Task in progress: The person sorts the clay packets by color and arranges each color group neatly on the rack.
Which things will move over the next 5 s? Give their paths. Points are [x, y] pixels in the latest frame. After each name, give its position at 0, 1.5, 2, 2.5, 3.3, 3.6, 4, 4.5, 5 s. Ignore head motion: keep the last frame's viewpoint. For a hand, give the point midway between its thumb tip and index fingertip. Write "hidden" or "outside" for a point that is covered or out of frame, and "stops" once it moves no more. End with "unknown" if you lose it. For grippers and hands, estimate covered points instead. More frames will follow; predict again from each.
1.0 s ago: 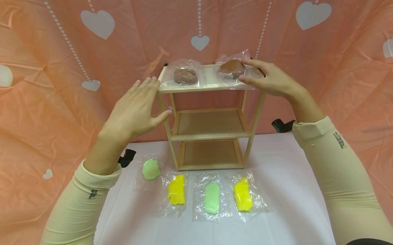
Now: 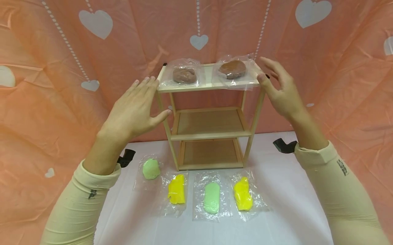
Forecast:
yellow clay packet: [243, 194] [243, 194] [243, 194] [243, 194] [241, 193] [241, 194] [240, 193] [240, 190] [237, 182]
right hand: [257, 67] [258, 146] [253, 168] [253, 185] [250, 194] [247, 194] [244, 193] [244, 189] [243, 181]

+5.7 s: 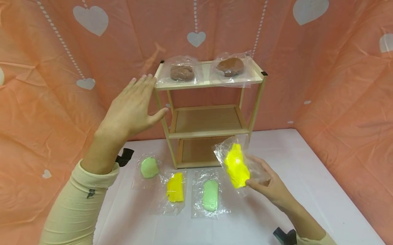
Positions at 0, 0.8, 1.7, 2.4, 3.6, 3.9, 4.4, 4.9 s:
yellow clay packet: [237, 166] [232, 137] [230, 129] [231, 128] [229, 122] stops
right hand: [244, 170] [239, 141] [240, 135] [236, 140] [234, 131] [234, 129] stops

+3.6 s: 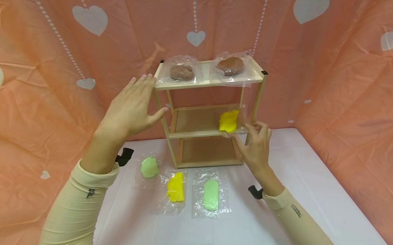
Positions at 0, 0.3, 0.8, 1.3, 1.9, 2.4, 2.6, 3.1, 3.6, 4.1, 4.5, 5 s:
right hand: [235, 131] [235, 128] [234, 127] [234, 128] [240, 130] [253, 118] [258, 114] [263, 105] [260, 95] [259, 92] [259, 91] unknown

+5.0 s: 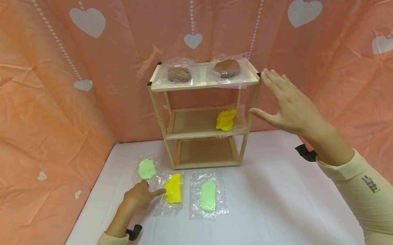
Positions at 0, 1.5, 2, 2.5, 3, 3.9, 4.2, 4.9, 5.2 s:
yellow clay packet: [173, 189] [174, 189] [175, 189] [174, 189] [176, 188] [185, 173] [188, 166] [193, 146] [194, 139]
left hand: [153, 189] [163, 186] [165, 184] [166, 181] [169, 182] [175, 173] [178, 167] [183, 147] [184, 139]

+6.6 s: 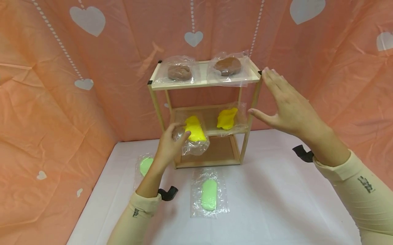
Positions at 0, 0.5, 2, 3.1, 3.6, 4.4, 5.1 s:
yellow clay packet: [195, 129] [194, 128] [193, 124] [191, 122] stops
left hand: [186, 129] [188, 138] [183, 138] [181, 135] [175, 144] [174, 159] [190, 192]

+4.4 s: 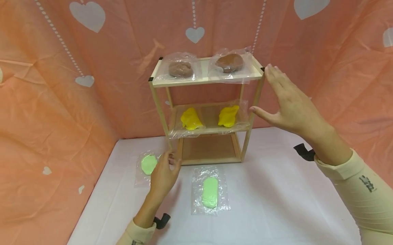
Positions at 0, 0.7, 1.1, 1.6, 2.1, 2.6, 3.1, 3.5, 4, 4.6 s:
oblong green clay packet: [210, 192] [210, 192] [211, 192] [213, 193] [214, 193] [215, 193] [217, 192] [219, 194] [222, 195] [222, 184]
left hand: [175, 157] [191, 189] [195, 190] [198, 190] [201, 185] [203, 191] [206, 189] [207, 185] [213, 185] [211, 177]

